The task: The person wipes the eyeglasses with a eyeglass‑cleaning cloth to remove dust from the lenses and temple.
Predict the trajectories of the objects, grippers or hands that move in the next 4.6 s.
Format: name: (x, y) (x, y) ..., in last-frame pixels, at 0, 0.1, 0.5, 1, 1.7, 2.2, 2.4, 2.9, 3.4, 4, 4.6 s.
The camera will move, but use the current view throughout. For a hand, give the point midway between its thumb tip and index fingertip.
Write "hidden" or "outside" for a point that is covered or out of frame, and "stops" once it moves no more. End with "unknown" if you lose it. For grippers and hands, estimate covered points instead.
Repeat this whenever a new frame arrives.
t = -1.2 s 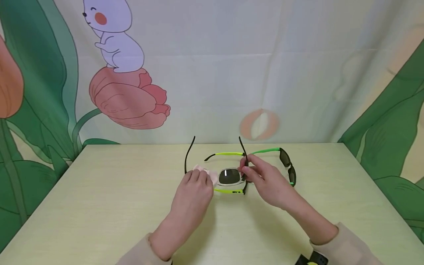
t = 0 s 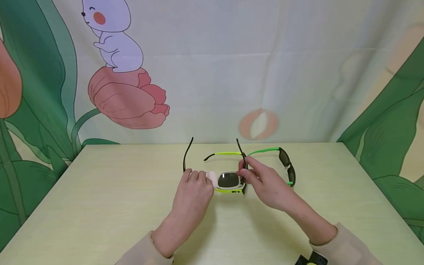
clear-framed sunglasses with black temples: (217, 177) (218, 177) (219, 181) (230, 188) (242, 191) (249, 191) (253, 192) (254, 192) (247, 185) (247, 179) (247, 179)
pale pink cleaning cloth: (210, 179) (210, 179) (215, 185) (222, 201) (230, 210) (241, 216) (242, 216) (243, 217) (240, 211) (242, 205) (243, 205)
left hand: (198, 180) (198, 180) (199, 186) (205, 195) (212, 201) (220, 203) (221, 204) (224, 207) (220, 202) (221, 197) (223, 199)
right hand: (233, 169) (233, 169) (235, 167) (240, 165) (240, 156) (242, 154) (242, 156) (242, 156) (245, 154) (236, 169) (236, 168)

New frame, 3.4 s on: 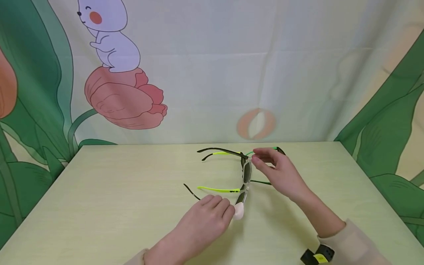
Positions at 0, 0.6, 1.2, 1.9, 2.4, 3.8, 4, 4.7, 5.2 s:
clear-framed sunglasses with black temples: (245, 185) (245, 179) (245, 179) (248, 179) (253, 180) (259, 180) (256, 178) (251, 178) (257, 178)
pale pink cleaning cloth: (238, 211) (240, 205) (241, 204) (241, 205) (230, 208) (224, 207) (227, 207) (238, 208) (226, 208)
left hand: (218, 202) (219, 197) (221, 199) (219, 199) (213, 199) (215, 198) (218, 199) (227, 202) (215, 199)
right hand: (243, 153) (234, 169) (234, 167) (237, 164) (241, 164) (246, 164) (244, 163) (239, 163) (243, 163)

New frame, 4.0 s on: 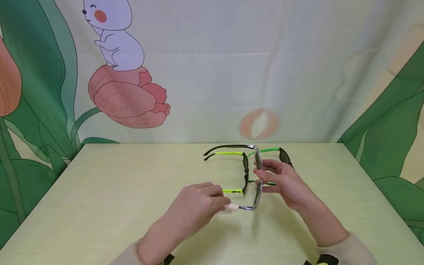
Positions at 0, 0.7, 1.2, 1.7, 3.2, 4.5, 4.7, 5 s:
clear-framed sunglasses with black temples: (259, 178) (253, 178) (259, 178) (268, 179) (263, 190) (244, 202) (242, 204) (239, 206)
pale pink cleaning cloth: (230, 208) (240, 208) (228, 208) (212, 200) (196, 178) (212, 179) (218, 179) (222, 178)
left hand: (221, 199) (229, 202) (218, 199) (208, 194) (194, 170) (208, 172) (212, 172) (215, 172)
right hand: (246, 163) (241, 163) (246, 163) (253, 164) (247, 174) (229, 183) (226, 185) (225, 187)

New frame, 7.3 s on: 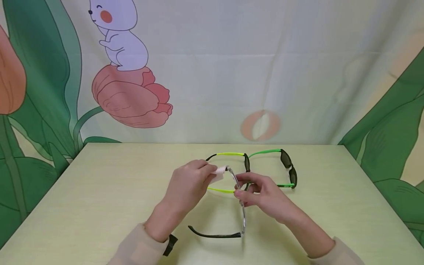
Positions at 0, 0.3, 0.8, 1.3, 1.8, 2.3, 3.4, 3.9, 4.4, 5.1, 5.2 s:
clear-framed sunglasses with black temples: (242, 200) (238, 204) (243, 201) (253, 194) (253, 195) (247, 201) (242, 205) (249, 199) (252, 195) (243, 201) (242, 202)
pale pink cleaning cloth: (218, 174) (223, 174) (218, 176) (205, 175) (204, 175) (215, 175) (225, 176) (211, 175) (205, 175) (217, 174) (221, 175)
left hand: (211, 169) (215, 170) (210, 172) (200, 170) (200, 170) (209, 170) (215, 172) (205, 169) (201, 169) (210, 170) (212, 170)
right hand: (227, 180) (224, 183) (228, 182) (239, 175) (238, 176) (232, 180) (228, 183) (234, 177) (238, 176) (230, 180) (228, 182)

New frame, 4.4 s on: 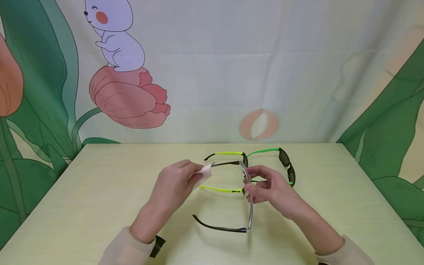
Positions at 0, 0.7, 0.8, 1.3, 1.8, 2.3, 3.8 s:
clear-framed sunglasses with black temples: (250, 194) (241, 201) (240, 201) (237, 201) (239, 194) (237, 179) (201, 171)
pale pink cleaning cloth: (203, 174) (215, 174) (218, 175) (216, 175) (193, 178) (172, 184) (155, 216)
left hand: (198, 169) (208, 169) (210, 170) (207, 171) (190, 172) (173, 177) (157, 207)
right hand: (236, 175) (228, 180) (226, 181) (223, 181) (226, 174) (227, 164) (200, 160)

